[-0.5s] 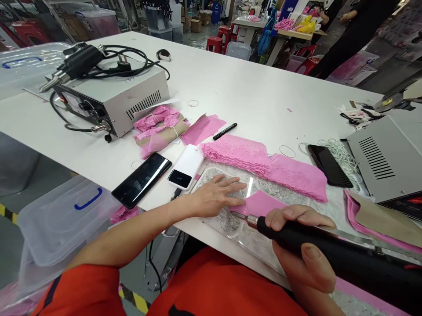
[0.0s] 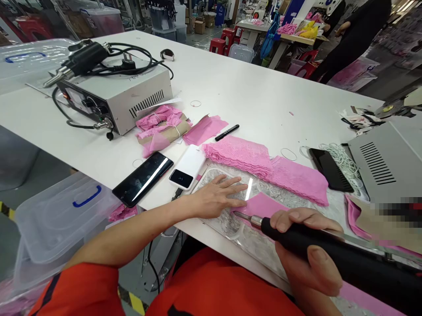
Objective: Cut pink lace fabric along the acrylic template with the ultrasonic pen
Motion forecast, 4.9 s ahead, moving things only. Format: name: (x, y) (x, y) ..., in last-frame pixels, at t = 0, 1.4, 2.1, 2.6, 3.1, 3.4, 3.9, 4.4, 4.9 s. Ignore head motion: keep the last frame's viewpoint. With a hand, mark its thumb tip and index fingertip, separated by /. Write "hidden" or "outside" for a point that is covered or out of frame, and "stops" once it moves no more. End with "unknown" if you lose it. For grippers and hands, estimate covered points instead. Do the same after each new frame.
black ultrasonic cutting pen: hidden (421, 229) (400, 226) outside outside outside outside outside outside
left hand: (222, 200)/(244, 206) (249, 211)/(262, 209) (252, 215)/(262, 210) (250, 211)/(262, 208) (249, 208)/(267, 207) (250, 209)/(268, 208) (250, 209)/(266, 207) (250, 208)/(268, 207) (246, 214)/(270, 216)

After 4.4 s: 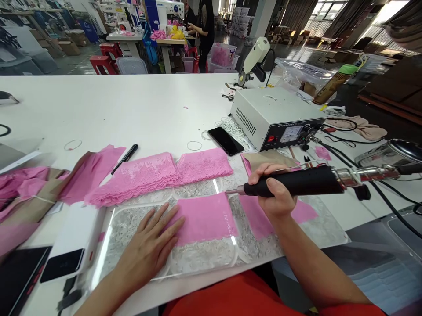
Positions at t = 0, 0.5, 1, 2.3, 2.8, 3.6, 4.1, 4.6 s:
black ultrasonic cutting pen: (305, 182) (315, 188) (313, 189) (317, 196) (280, 187) (258, 184) (232, 192) (213, 198)
left hand: (172, 234)/(186, 219) (166, 247)/(183, 233) (166, 245)/(181, 232) (167, 250)/(180, 237) (162, 254)/(174, 238) (160, 259)/(172, 244) (156, 272)/(165, 251) (154, 277)/(162, 255)
right hand: (270, 181)/(269, 177) (278, 190)/(275, 184) (277, 192)/(273, 186) (277, 196)/(272, 189) (245, 185)/(245, 181) (228, 185)/(227, 182) (207, 193)/(207, 188) (187, 199)/(189, 195)

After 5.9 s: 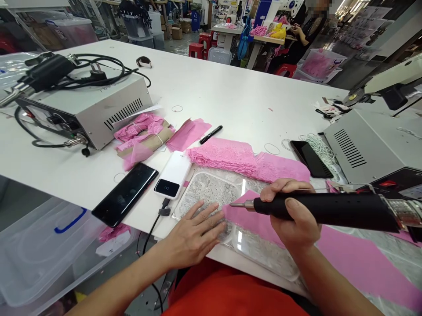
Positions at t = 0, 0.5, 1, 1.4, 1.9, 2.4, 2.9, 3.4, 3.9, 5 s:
black ultrasonic cutting pen: (331, 208) (329, 209) (327, 212) (319, 212) outside outside outside outside outside outside
left hand: (217, 238)/(227, 227) (218, 238)/(227, 226) (218, 239)/(227, 227) (218, 238)/(228, 227) (241, 239)/(258, 236) (327, 281)/(338, 265) (333, 276)/(336, 251) (328, 255)/(333, 243) (338, 262)/(340, 245) (331, 259)/(340, 243)
right hand: (287, 199)/(286, 193) (286, 200)/(285, 194) (283, 202)/(282, 195) (275, 201)/(275, 198) outside outside outside outside outside outside

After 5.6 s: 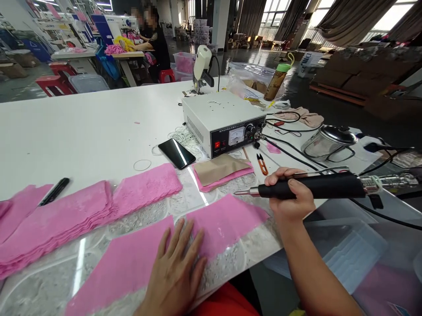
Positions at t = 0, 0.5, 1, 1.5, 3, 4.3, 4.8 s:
black ultrasonic cutting pen: (324, 186) (312, 184) (359, 191) (398, 212) (358, 202) (299, 194) (292, 195)
right hand: (289, 182)/(286, 177) (277, 181)/(276, 177) (314, 187)/(310, 181) (345, 207)/(340, 198) (311, 196)/(308, 191) (263, 191)/(263, 186) (257, 193)/(256, 187)

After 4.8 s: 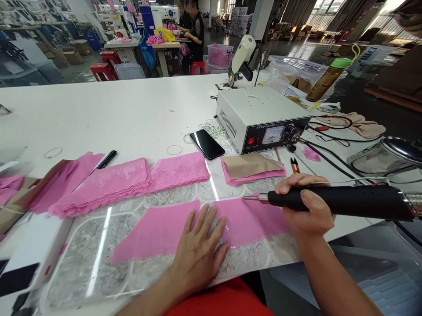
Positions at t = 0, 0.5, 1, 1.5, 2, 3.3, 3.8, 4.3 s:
black ultrasonic cutting pen: (349, 201) (330, 200) (313, 200) (306, 200) (318, 202) (407, 236) (385, 241) (359, 246)
pink lace piece: (254, 220) (254, 220) (254, 220) (254, 220) (254, 220) (257, 213) (258, 218) (180, 226)
left hand: (223, 240)/(226, 220) (225, 242)/(226, 221) (229, 265)/(230, 249) (230, 267)/(231, 250) (231, 273)/(232, 257) (264, 214)/(265, 213) (271, 218)/(271, 217) (153, 217)/(160, 209)
right hand: (300, 192)/(301, 186) (283, 193)/(283, 190) (268, 201)/(266, 194) (260, 203)/(257, 198) (278, 210)/(272, 201) (400, 219)/(394, 213) unknown

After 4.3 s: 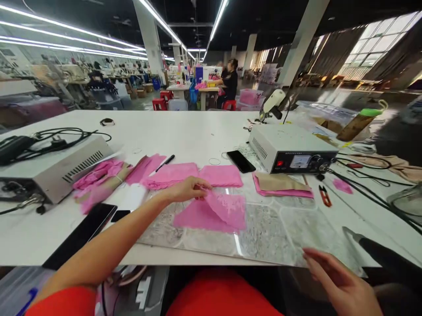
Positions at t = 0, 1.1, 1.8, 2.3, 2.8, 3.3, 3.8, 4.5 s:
pink lace piece: (198, 217) (198, 217) (198, 217) (197, 216) (200, 216) (193, 213) (161, 152) (211, 176)
pink lace piece: (224, 208) (209, 211) (210, 209) (208, 215) (205, 219) (202, 214) (170, 154) (213, 175)
left hand: (208, 196)/(210, 194) (184, 215)/(187, 220) (183, 215)/(189, 219) (179, 224)/(185, 227) (169, 232)/(178, 231) unknown
right hand: (294, 257)/(292, 251) (240, 227)/(238, 230) (240, 222)/(239, 228) (240, 234)/(237, 239) (233, 237)/(232, 240) (233, 214)/(238, 218) (197, 156)/(198, 160) (227, 189)/(223, 184)

